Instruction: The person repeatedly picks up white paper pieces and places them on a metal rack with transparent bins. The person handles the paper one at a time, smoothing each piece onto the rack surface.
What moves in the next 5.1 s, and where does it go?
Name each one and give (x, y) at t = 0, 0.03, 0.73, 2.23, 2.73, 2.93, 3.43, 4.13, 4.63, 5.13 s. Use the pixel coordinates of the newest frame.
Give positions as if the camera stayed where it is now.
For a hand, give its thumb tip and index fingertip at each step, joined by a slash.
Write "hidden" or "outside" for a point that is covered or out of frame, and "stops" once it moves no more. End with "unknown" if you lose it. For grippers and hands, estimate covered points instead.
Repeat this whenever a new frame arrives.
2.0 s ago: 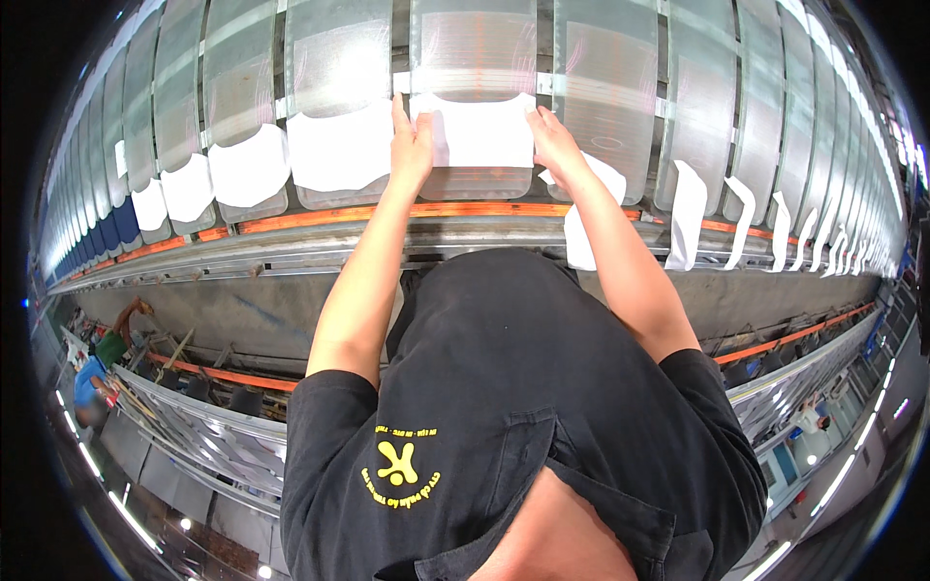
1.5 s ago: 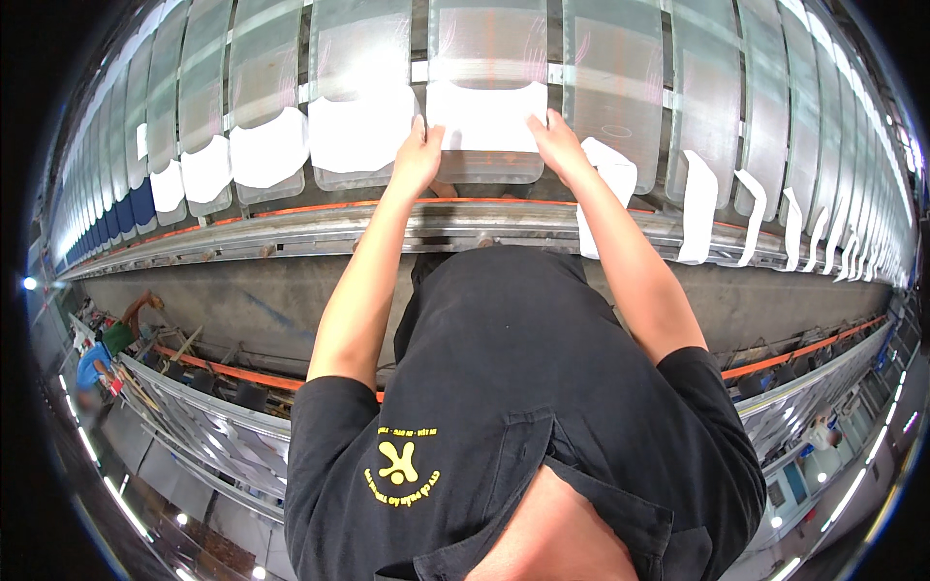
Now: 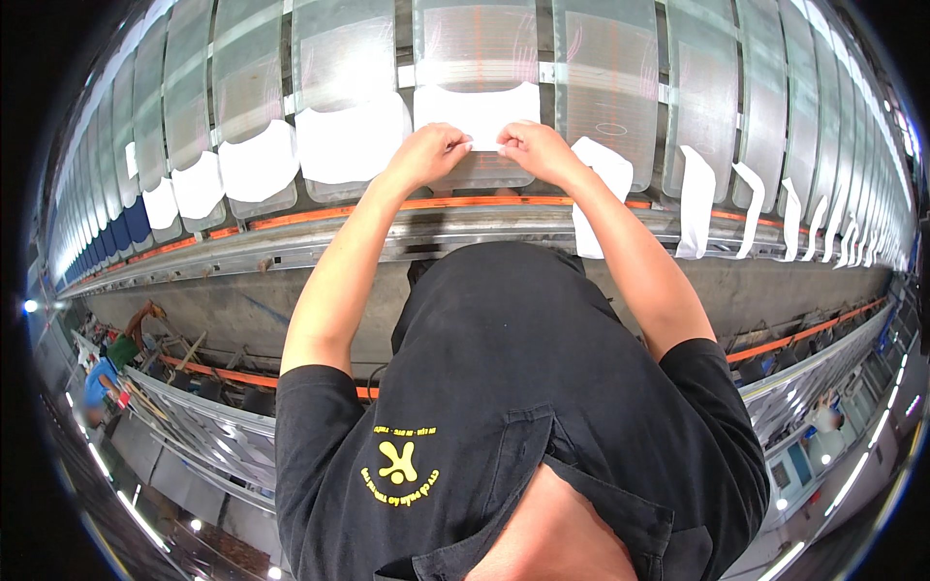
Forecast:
white cut-out sheet: (609, 179) (609, 179) (609, 179) (609, 179) (609, 179) (609, 179) (602, 210) (673, 219) (668, 189) (686, 189)
left hand: (464, 150)/(460, 146) (464, 150)/(461, 146) (471, 169)/(468, 164) (432, 155)/(429, 161) (412, 168)/(408, 173) (413, 209)/(415, 208) outside (609, 209)/(593, 177) (558, 162)/(544, 152) (603, 153)/(625, 156)
right hand: (502, 151)/(505, 147) (503, 153)/(505, 147) (504, 164)/(504, 164) (470, 186)/(469, 130) (440, 220)/(437, 167) (513, 197)/(524, 170) (627, 175)/(635, 163) (654, 154)/(638, 148) (676, 155)/(668, 147) (689, 161)/(678, 158)

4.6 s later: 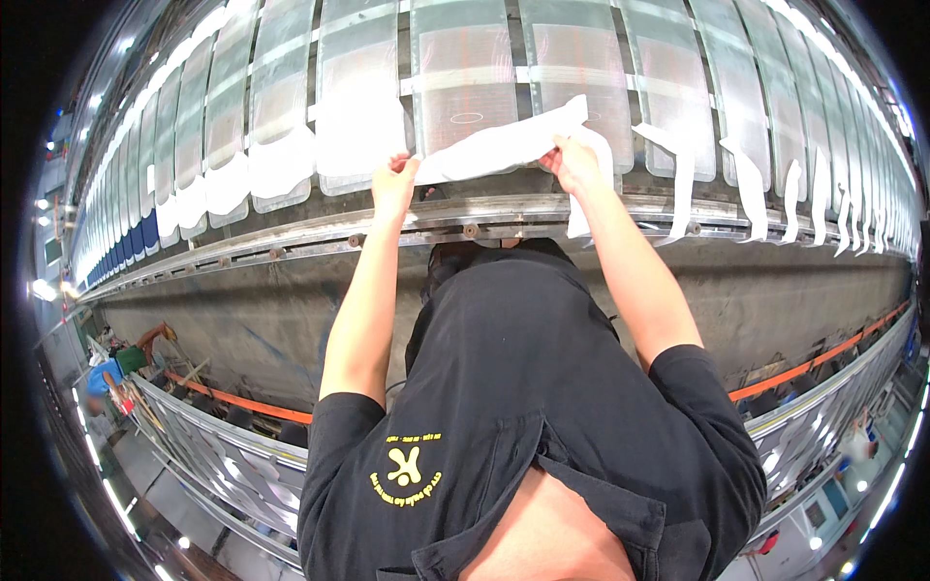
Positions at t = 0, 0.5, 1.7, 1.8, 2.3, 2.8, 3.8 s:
white cut-out sheet: (498, 147) (498, 135) (483, 113) (482, 115) (476, 113) (474, 108) (471, 97)
left hand: (418, 158)/(413, 154) (455, 140)/(483, 140) (416, 132)/(415, 140) (415, 136)/(413, 144) (404, 113)/(386, 105) outside (406, 112)/(394, 105)
right hand: (553, 131)/(546, 127) (547, 125)/(537, 126) (555, 113)/(555, 123) (556, 116)/(557, 125) (557, 98)/(556, 89) outside (544, 97)/(544, 103)

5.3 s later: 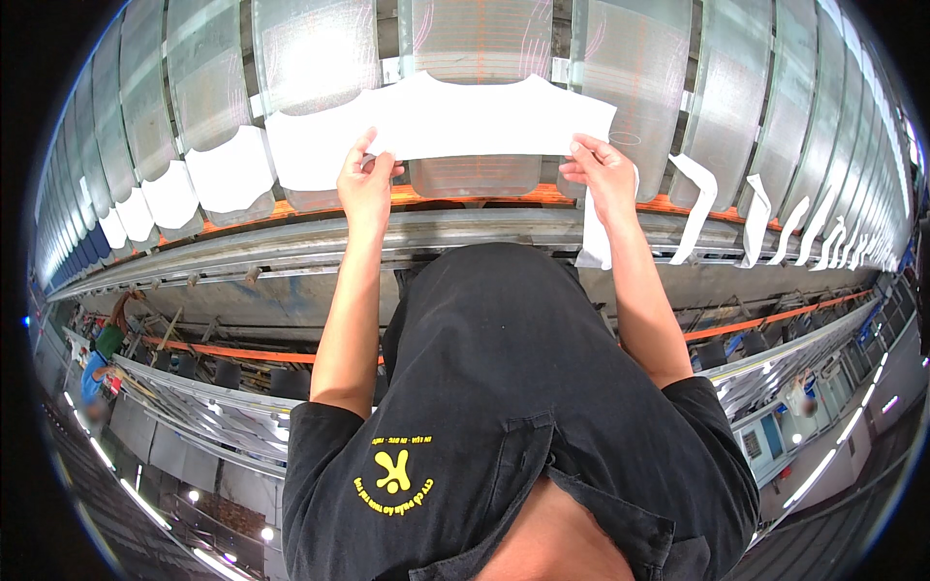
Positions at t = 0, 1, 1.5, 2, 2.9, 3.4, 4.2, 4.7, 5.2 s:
left hand: (390, 152)/(373, 130) (391, 158)/(373, 137) (391, 160)/(374, 139) (390, 160)/(373, 139) (390, 162)/(374, 142) (432, 149)/(398, 108) (490, 128)/(453, 80) (494, 151)/(462, 104) (410, 107)/(407, 103)
right hand: (576, 146)/(573, 138) (576, 152)/(573, 146) (576, 154)/(574, 149) (575, 154)/(573, 150) (574, 155)/(572, 150) (572, 155)/(571, 150) (571, 156)/(570, 149) (529, 121)/(553, 95) (530, 135)/(546, 107)

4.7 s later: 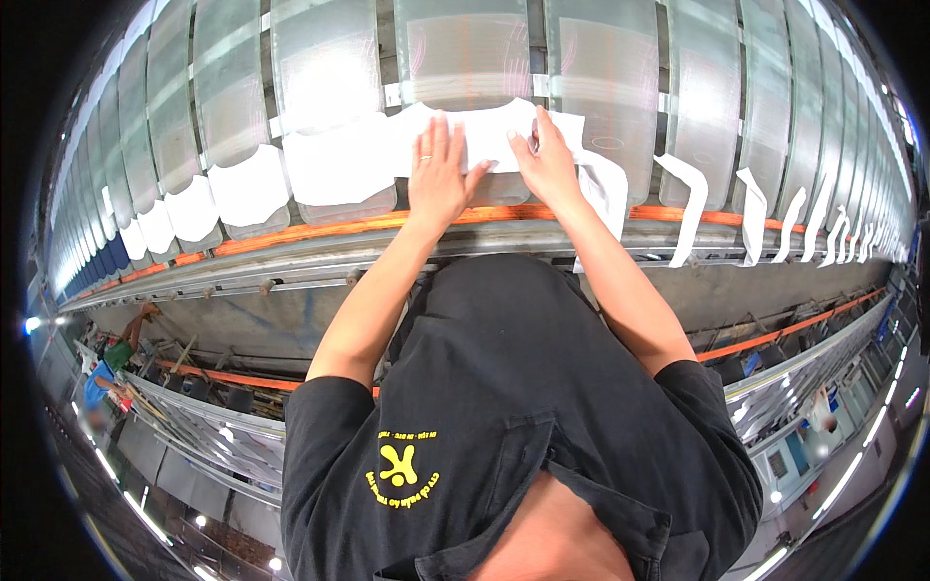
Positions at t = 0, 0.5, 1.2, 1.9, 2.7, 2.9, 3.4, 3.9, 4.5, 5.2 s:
white cut-out sheet: (484, 141) (468, 142) (468, 132) (466, 140) (466, 138) (466, 140) (467, 147) (475, 142) (459, 146) (470, 145)
white cut-out sheet: (606, 196) (606, 196) (606, 196) (606, 196) (606, 196) (606, 196) (606, 196) (606, 196) (606, 196) (603, 218)
left hand: (487, 164)/(456, 123) (411, 129)/(410, 127) (459, 163)/(453, 155) (447, 173)/(447, 166) (440, 167)/(446, 159) (440, 172)/(444, 165) (443, 188)/(445, 182) (492, 200)/(486, 142) (540, 183)/(530, 126) (535, 195)/(518, 142)
right hand: (517, 134)/(538, 110) (518, 145)/(532, 120) (484, 166)/(493, 159) (492, 178)/(493, 164) (507, 161)/(501, 154) (503, 164)/(501, 158) (503, 186)/(501, 181) (501, 187)/(501, 182) (560, 209)/(561, 205) (584, 279)/(583, 274)

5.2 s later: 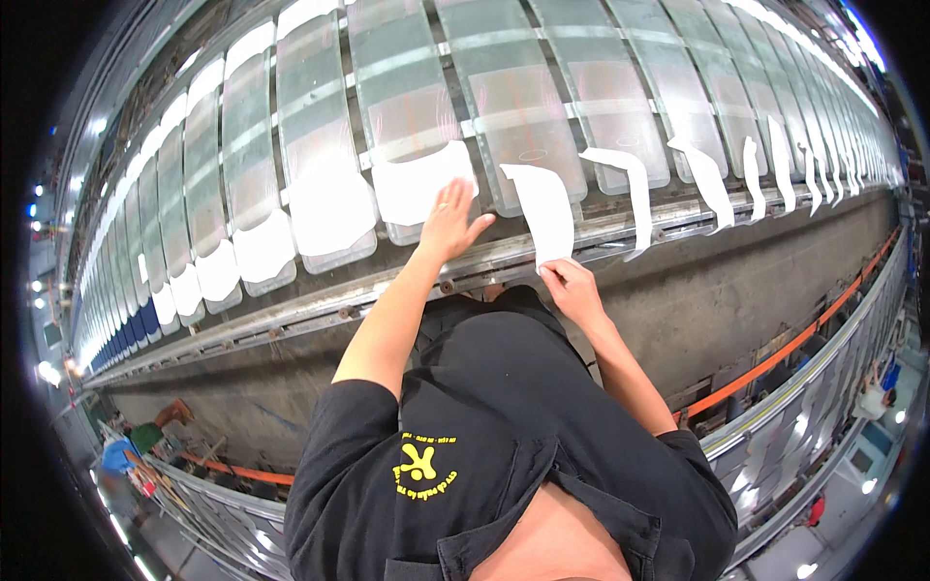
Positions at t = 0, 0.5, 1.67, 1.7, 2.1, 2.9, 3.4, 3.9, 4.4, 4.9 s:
white cut-out sheet: (546, 212) (551, 210) (568, 204) (571, 205) (601, 201) (547, 139) (538, 161) (550, 154) (529, 118) (511, 87)
white cut-out sheet: (638, 187) (638, 187) (647, 185) (646, 180) (641, 125) stops
left hand: (488, 216)/(464, 179) (444, 229)/(426, 208) (546, 221)/(530, 194) (548, 222)/(530, 193) (567, 205)/(577, 176) (471, 147)/(459, 131) (476, 183)/(467, 185) (479, 155)/(485, 155) outside (454, 103)/(453, 105)
right hand: (546, 270)/(545, 268) (565, 267)/(563, 272) (618, 145)/(623, 138) (622, 140)/(626, 135) (618, 168)/(592, 216) (622, 117)/(614, 120) (595, 162)/(596, 168) (614, 147)/(614, 156) outside (571, 86)/(566, 90)

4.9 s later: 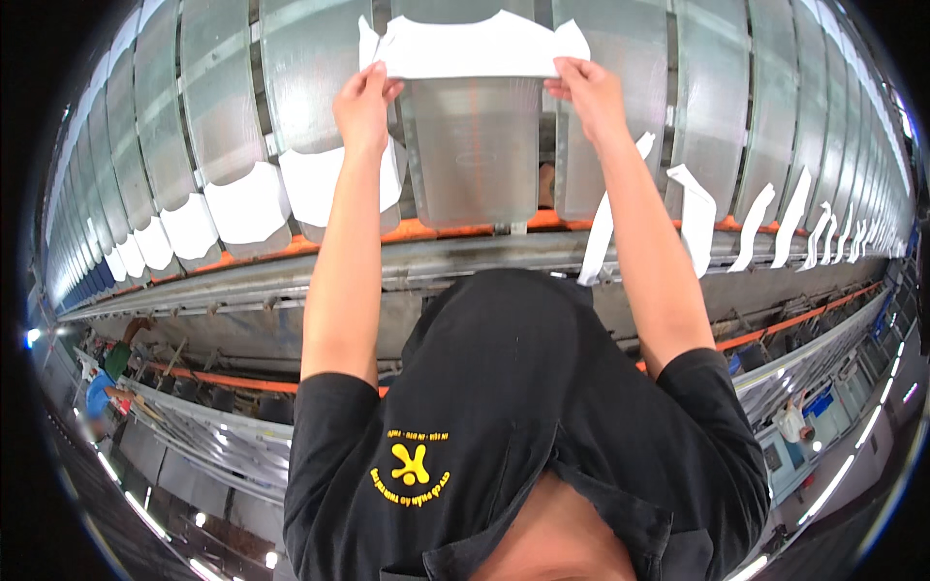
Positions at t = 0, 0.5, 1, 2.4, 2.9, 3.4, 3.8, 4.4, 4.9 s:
white cut-out sheet: (472, 48) (472, 79) (474, 106) (478, 147) (478, 153) stops
left hand: (383, 70)/(385, 66) (379, 104)/(380, 96) (387, 133)/(383, 124) (395, 174)/(383, 160) (395, 182)/(383, 166) stops
right hand: (562, 65)/(554, 65) (576, 96)/(575, 87) (577, 118)/(576, 111) (570, 163)/(568, 154) (570, 172)/(567, 165) (569, 172)/(566, 166) (566, 176)/(566, 170) stops

